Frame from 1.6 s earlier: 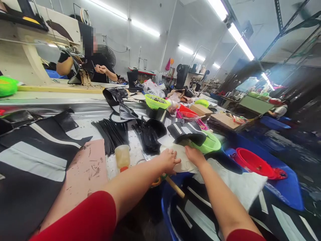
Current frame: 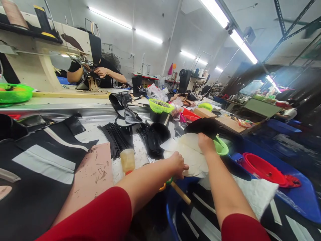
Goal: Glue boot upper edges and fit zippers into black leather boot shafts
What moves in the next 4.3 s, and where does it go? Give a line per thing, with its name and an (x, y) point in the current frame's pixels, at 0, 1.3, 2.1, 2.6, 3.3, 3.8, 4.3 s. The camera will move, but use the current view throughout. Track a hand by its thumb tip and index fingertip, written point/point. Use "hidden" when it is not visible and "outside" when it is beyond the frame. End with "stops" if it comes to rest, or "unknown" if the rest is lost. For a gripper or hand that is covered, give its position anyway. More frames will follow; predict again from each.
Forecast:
white half-round toe stiffener: hidden (163, 158) (252, 191) (203, 181) (167, 147) (162, 137) hidden
white half-round toe stiffener: hidden hidden hidden hidden (206, 153) (179, 160) (203, 199)
stack of black leather pieces: (202, 129) (195, 130) stops
left hand: (182, 179)/(183, 169) (157, 166)/(153, 170) (164, 151)/(164, 154) (204, 186)/(198, 181) (160, 139)/(158, 141) (159, 134)/(156, 135) (169, 149)/(168, 145)
right hand: (198, 136)/(198, 137) (156, 171)/(159, 166) (269, 204)/(274, 211) (200, 189)/(196, 192) (214, 165)/(213, 163) (181, 155)/(180, 150) (216, 185)/(212, 177)

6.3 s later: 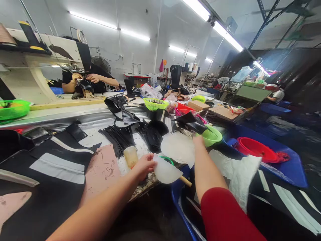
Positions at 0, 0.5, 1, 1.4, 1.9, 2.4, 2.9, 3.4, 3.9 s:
black boot upper with white strips: (55, 173) (55, 173) (55, 173) (55, 173) (55, 173) (55, 173) (55, 173) (24, 227) (22, 235)
glue bottle with red nozzle: (131, 157) (131, 157) (131, 157) (131, 157) (131, 157) (131, 157) (131, 157) (123, 177) hidden
white half-round toe stiffener: (167, 170) (104, 224) outside outside outside outside outside outside outside
white half-round toe stiffener: (190, 154) (174, 160) (150, 168) (153, 174) stops
left hand: (159, 165)/(158, 159) (93, 210)/(96, 203) unknown

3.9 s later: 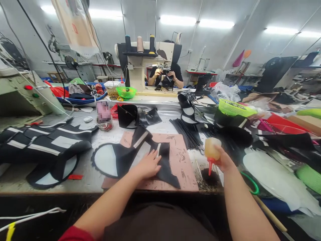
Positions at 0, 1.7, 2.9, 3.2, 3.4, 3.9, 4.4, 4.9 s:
glue bottle with red nozzle: hidden hidden (189, 154) (187, 159) (191, 157) (188, 163) (188, 163) (201, 165)
white half-round toe stiffener: (106, 160) (110, 153) stops
left hand: (159, 166)/(160, 157) (163, 176)/(166, 151) (163, 178)/(166, 151) (163, 181)/(167, 152) (163, 181)/(167, 152) (163, 180)/(167, 151) (163, 181)/(167, 151) (152, 168)/(150, 161)

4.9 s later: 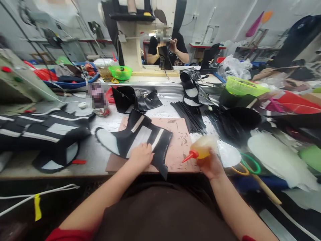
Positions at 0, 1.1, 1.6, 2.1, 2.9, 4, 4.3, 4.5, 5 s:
black boot upper with white strips: (136, 141) (124, 144) (123, 145) stops
glue bottle with red nozzle: (202, 148) (183, 129) (173, 126) (164, 124) (172, 137) (172, 141) (178, 129) (182, 121) (178, 133)
white half-round toe stiffener: (107, 140) (137, 119) (135, 122) (135, 122) (136, 121) (137, 120) (137, 120) (137, 120) (132, 121)
left hand: (152, 153)/(150, 145) (150, 158)/(147, 140) (150, 160)/(147, 141) (151, 159)/(147, 141) (150, 167)/(149, 141) (150, 169)/(149, 140) (150, 168)/(149, 140) (148, 153)/(148, 141) (137, 143)/(142, 142)
right hand: (206, 146)/(199, 144) (180, 132)/(182, 126) unknown

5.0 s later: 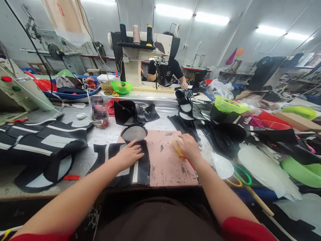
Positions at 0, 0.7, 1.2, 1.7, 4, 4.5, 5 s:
black boot upper with white strips: hidden hidden hidden (273, 229) (273, 229) (277, 227) (259, 228)
right hand: (174, 142)/(175, 139) (148, 149)/(145, 141) (147, 164)/(143, 162) (166, 204)/(159, 203) outside outside outside/(318, 182)

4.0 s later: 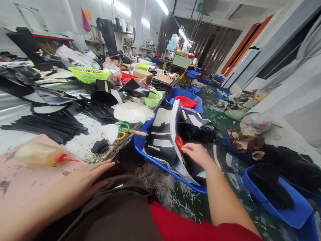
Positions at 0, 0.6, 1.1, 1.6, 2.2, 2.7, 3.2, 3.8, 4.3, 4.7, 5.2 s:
glue bottle with red nozzle: (41, 155) (41, 155) (41, 155) (41, 155) (41, 155) (41, 155) (41, 155) (41, 155) (48, 164) (54, 154) (24, 160)
white half-round toe stiffener: (110, 133) (110, 133) (110, 133) (110, 144) outside outside outside outside hidden hidden hidden
black boot upper with white strips: (161, 144) (159, 145) (136, 166) hidden outside outside outside outside outside outside outside
left hand: (107, 177)/(114, 163) (84, 198)/(94, 178) (97, 172)/(106, 151) unknown
right hand: (181, 148)/(180, 151) (164, 152)/(165, 155) (101, 132)/(99, 129) (93, 136)/(95, 137) outside outside outside outside (32, 168)/(52, 164) (48, 158)/(56, 152) (5, 169)/(29, 158)

